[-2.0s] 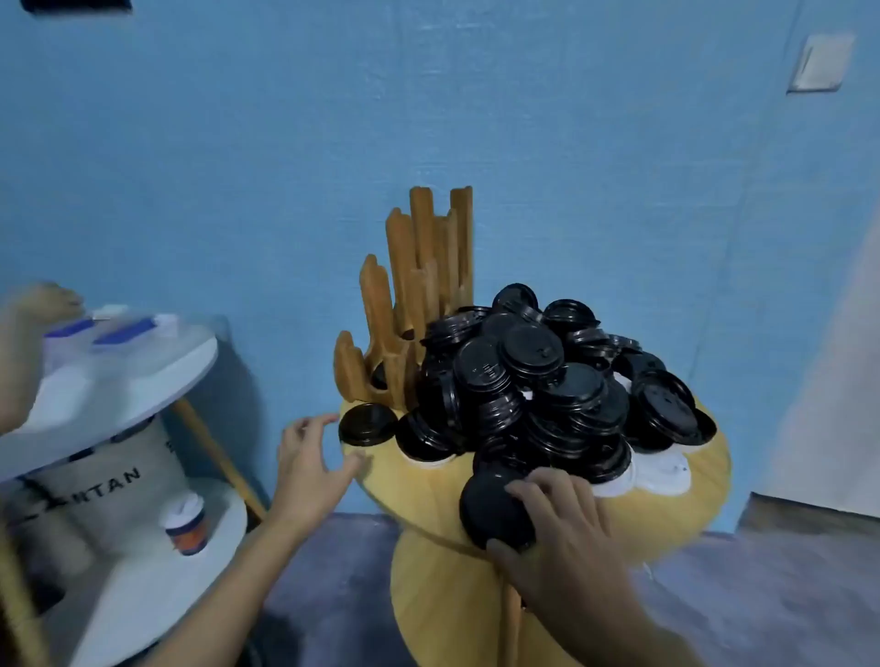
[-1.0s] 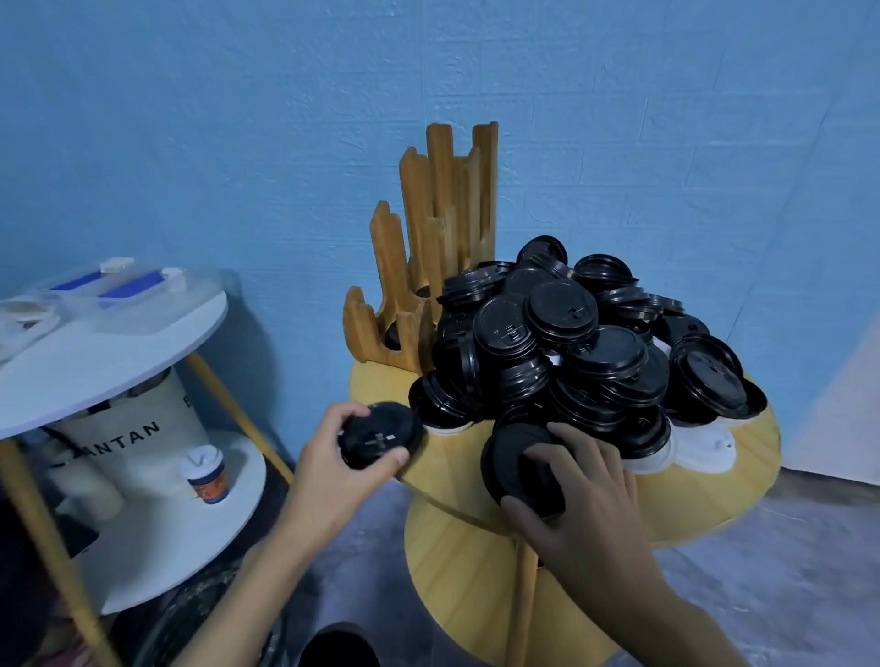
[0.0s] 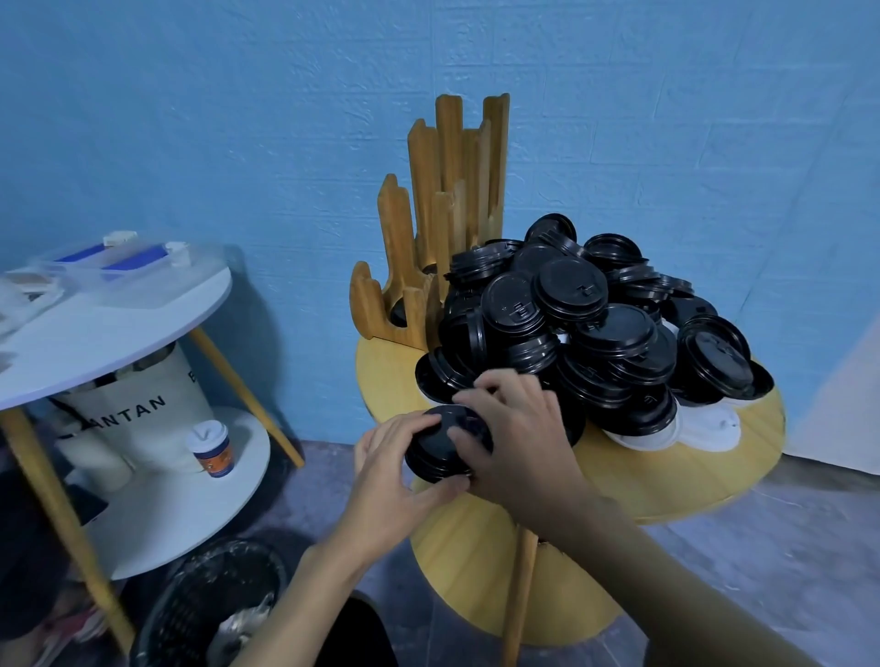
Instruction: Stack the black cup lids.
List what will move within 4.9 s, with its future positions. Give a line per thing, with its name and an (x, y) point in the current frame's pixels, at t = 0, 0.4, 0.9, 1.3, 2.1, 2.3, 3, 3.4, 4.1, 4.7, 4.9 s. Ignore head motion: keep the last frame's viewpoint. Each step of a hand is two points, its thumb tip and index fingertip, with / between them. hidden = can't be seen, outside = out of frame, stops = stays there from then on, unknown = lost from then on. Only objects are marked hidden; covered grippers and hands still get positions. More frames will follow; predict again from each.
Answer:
black cup lid: (470, 338) (472, 342) (490, 369) (460, 425) hidden hidden hidden hidden hidden hidden hidden
black cup lid: (558, 417) (558, 417) (558, 417) (558, 417) (533, 419) (534, 416) (536, 428) (536, 432) (460, 432) hidden hidden
black cup lid: (613, 330) (613, 330) (613, 330) (613, 330) (613, 330) (613, 330) (613, 330) (613, 330) (613, 330) (613, 330) (605, 388)
left hand: (468, 480)/(444, 419) (469, 475)/(442, 419) (467, 473)/(438, 416) (469, 481)/(427, 417) (473, 469)/(445, 417) (473, 465)/(447, 417) (476, 468)/(448, 418) (477, 470)/(448, 418) (477, 478)/(418, 390) (478, 475)/(447, 412) (481, 476)/(449, 411)
right hand: (453, 428)/(456, 401) (464, 376)/(472, 342) (496, 364)/(508, 337) (455, 425)/(465, 392) (529, 465)/(530, 454) (529, 451)/(528, 449) (537, 437)/(547, 407) (518, 463)/(532, 412) (453, 448)/(466, 413) (569, 395)/(611, 348) (581, 404)/(617, 359)

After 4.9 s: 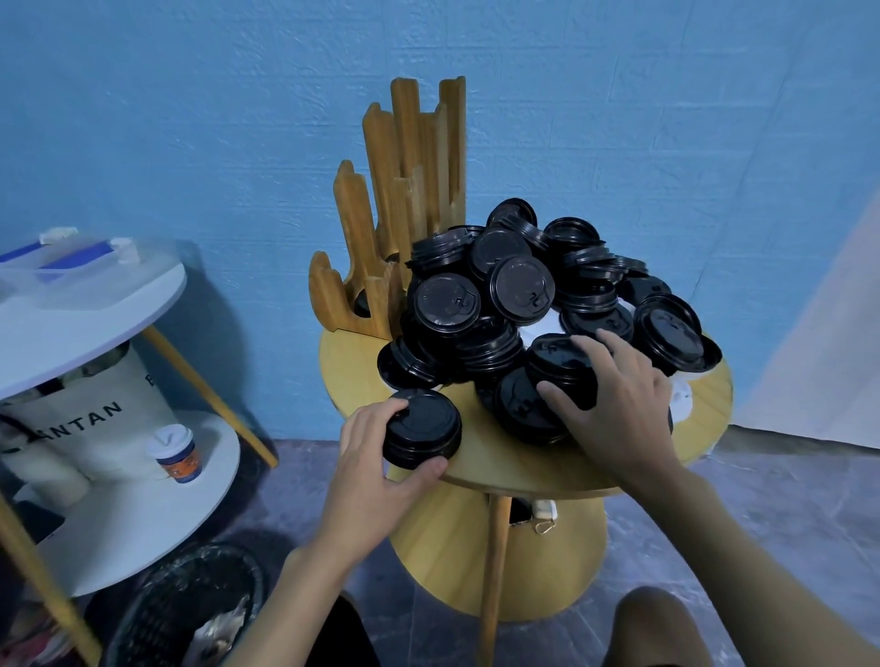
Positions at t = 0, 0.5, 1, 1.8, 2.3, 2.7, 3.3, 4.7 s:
black cup lid: (562, 366) (563, 365) (560, 361) (410, 411) hidden hidden hidden hidden
black cup lid: (592, 342) (592, 342) (592, 342) (592, 342) (592, 342) (642, 421) (474, 420) hidden
black cup lid: (531, 406) (531, 406) (531, 406) (531, 406) (531, 406) (531, 406) hidden (520, 447)
left hand: (446, 459)/(413, 398) (447, 458)/(414, 396) (446, 459)/(413, 398) (438, 462)/(372, 377) (441, 459)/(412, 399) (445, 457)/(412, 400) (448, 457)/(415, 398) (438, 457)/(408, 397)
right hand: (542, 383)/(576, 338) (544, 384)/(579, 344) (541, 389)/(579, 348) (413, 442)/(429, 409) (524, 404)/(541, 373) (601, 429)/(621, 387) (456, 427)/(457, 373) (506, 477)/(519, 421)

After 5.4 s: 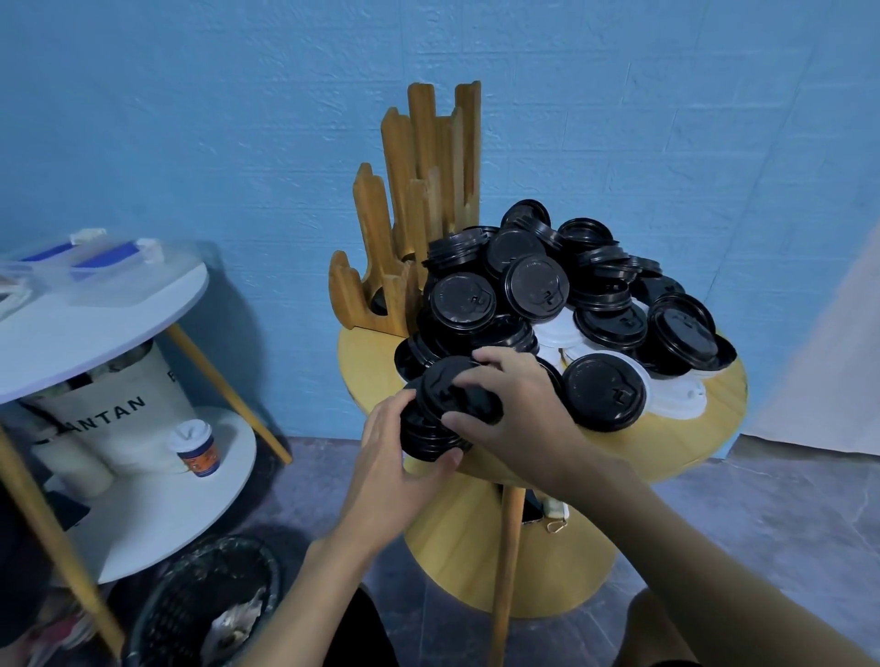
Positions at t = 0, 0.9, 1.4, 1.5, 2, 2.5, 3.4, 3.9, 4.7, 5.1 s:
stack of black cup lids: (432, 429) (435, 416) (438, 414) (440, 413) (434, 429) (425, 427) (446, 406) (446, 408) (444, 410) (437, 419)
black cup lid: (602, 391) (585, 391) (591, 391) (595, 384) (444, 389) (422, 399) hidden hidden hidden hidden
black cup lid: (535, 381) (535, 381) (535, 381) (535, 381) (535, 381) (535, 381) (533, 386) (547, 397) (530, 424) (457, 377)
left hand: (462, 451)/(425, 387) (456, 450)/(418, 386) (458, 449)/(419, 386) (458, 447)/(419, 385) (460, 448)/(423, 380) (455, 455)/(408, 378) (471, 426)/(426, 380) stops
right hand: (444, 414)/(451, 376) (544, 409)/(563, 369) (577, 424)/(588, 379) (582, 417)/(597, 378) (433, 407)/(439, 376) (413, 412)/(406, 382) (524, 428)/(519, 431) (577, 372)/(561, 370) (509, 455)/(523, 411) (446, 407)/(447, 370)

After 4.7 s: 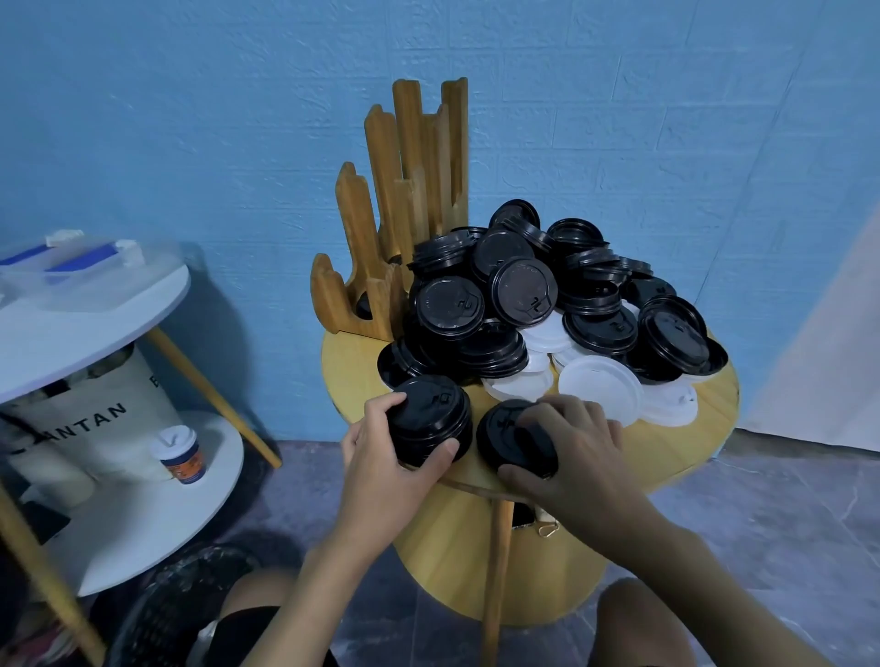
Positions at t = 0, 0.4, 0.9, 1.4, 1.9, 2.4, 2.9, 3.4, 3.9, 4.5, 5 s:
black cup lid: (516, 439) (439, 391) hidden hidden hidden hidden hidden hidden hidden hidden hidden
black cup lid: (524, 292) (524, 292) (524, 292) (518, 287) (520, 288) (450, 374) (425, 400) hidden hidden hidden hidden
black cup lid: hidden hidden hidden hidden hidden (514, 290) (514, 290) (519, 289) (518, 283) (436, 384) (427, 401)
left hand: (455, 444)/(409, 396) (460, 441)/(412, 394) (459, 445)/(421, 391) (460, 441)/(414, 384) (460, 442)/(416, 387) (461, 442)/(418, 384) (461, 442)/(400, 366) (465, 444)/(418, 381) (463, 443)/(418, 382) (465, 438)/(405, 375) (461, 441)/(413, 379)
right hand: (496, 468)/(511, 421) (430, 419)/(431, 379) (468, 335)/(489, 299) (496, 316)/(521, 252) (507, 314)/(520, 256) (436, 399)/(431, 365) (419, 414)/(404, 390) (495, 317)/(515, 269) (503, 309)/(521, 261) (429, 404)/(424, 372) (415, 412)/(420, 389)

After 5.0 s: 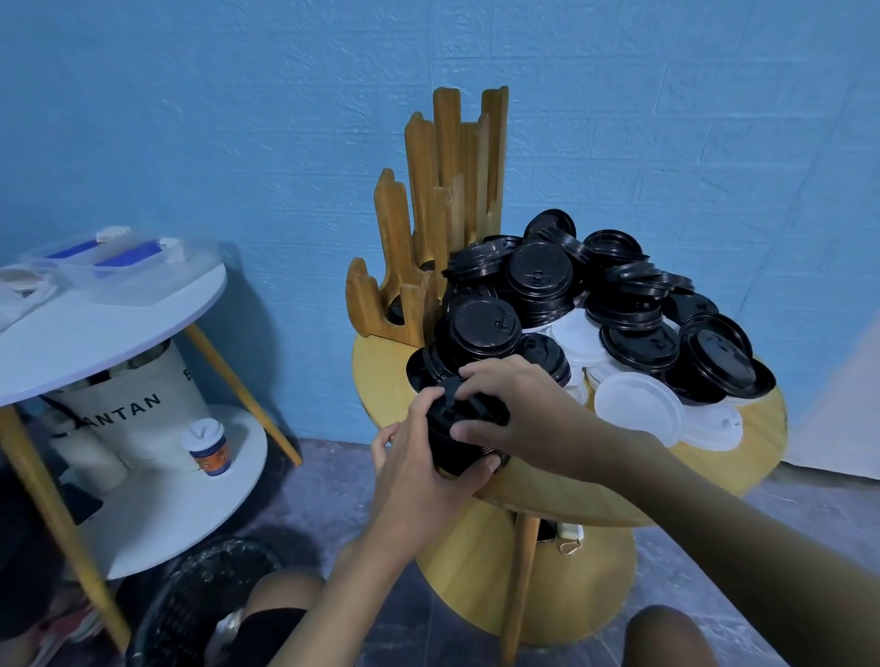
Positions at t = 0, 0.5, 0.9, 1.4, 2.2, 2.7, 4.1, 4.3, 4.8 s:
stack of black cup lids: (463, 439) (472, 424) (469, 426) (466, 439) (471, 422) (470, 434) stops
black cup lid: (485, 326) (480, 324) (478, 334) (467, 399) hidden hidden hidden hidden hidden
black cup lid: (540, 358) (540, 358) (540, 358) (540, 358) (529, 349) (472, 392) hidden hidden hidden
black cup lid: hidden hidden hidden hidden hidden (534, 361) (500, 356) (470, 392) (471, 400)
left hand: (495, 454)/(448, 388) (496, 457)/(453, 393) (495, 456)/(448, 387) (500, 454)/(432, 366) (498, 454)/(449, 383) (501, 455)/(427, 365) (498, 457)/(446, 375) (498, 454)/(420, 364) (498, 465)/(457, 384)
right hand: (451, 422)/(455, 399) (471, 340)/(487, 305) (485, 355)/(495, 328) (458, 418)/(448, 389) (513, 357)/(529, 335) (471, 412)/(469, 385) (493, 379)/(499, 351) (465, 409)/(459, 383) (466, 427)/(456, 393)

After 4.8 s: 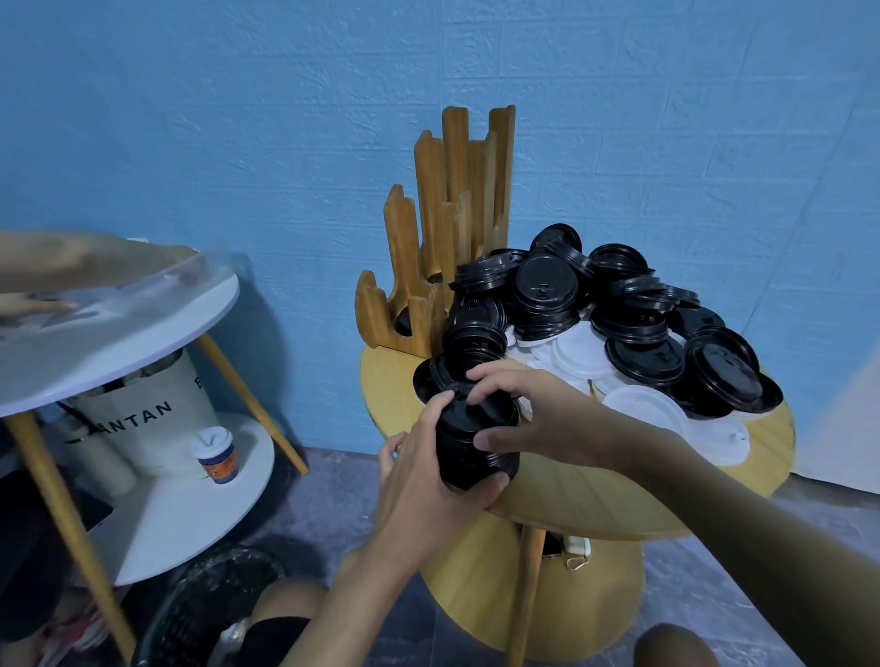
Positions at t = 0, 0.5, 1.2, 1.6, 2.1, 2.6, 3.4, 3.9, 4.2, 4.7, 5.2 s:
stack of black cup lids: (476, 441) (460, 424) (461, 425) (460, 425) (461, 434) (465, 424) (462, 423) (464, 427) (464, 433) (466, 434) (458, 420)
black cup lid: hidden (486, 371) (500, 358) (488, 343) (464, 398) hidden hidden hidden hidden hidden hidden
black cup lid: (474, 345) (474, 345) (474, 345) (474, 345) (474, 345) (473, 338) (484, 336) (494, 350) (483, 380) (466, 401) hidden
left hand: (503, 476)/(463, 395) (479, 457)/(447, 393) (481, 456)/(445, 388) (487, 458)/(446, 389) (489, 458)/(427, 368) (487, 460)/(449, 386) (485, 461)/(447, 387) (486, 458)/(448, 386) (487, 458)/(444, 378) (486, 461)/(451, 384) (481, 462)/(447, 385)
right hand: (472, 438)/(462, 404) (508, 401)/(495, 402) (511, 380)/(502, 364) (522, 339)/(505, 318) (466, 420)/(464, 386) (483, 346)/(483, 313) (498, 331)/(499, 319) (524, 323)/(507, 316) (477, 389)/(483, 360) (457, 411)/(453, 379) (443, 367)/(432, 352)

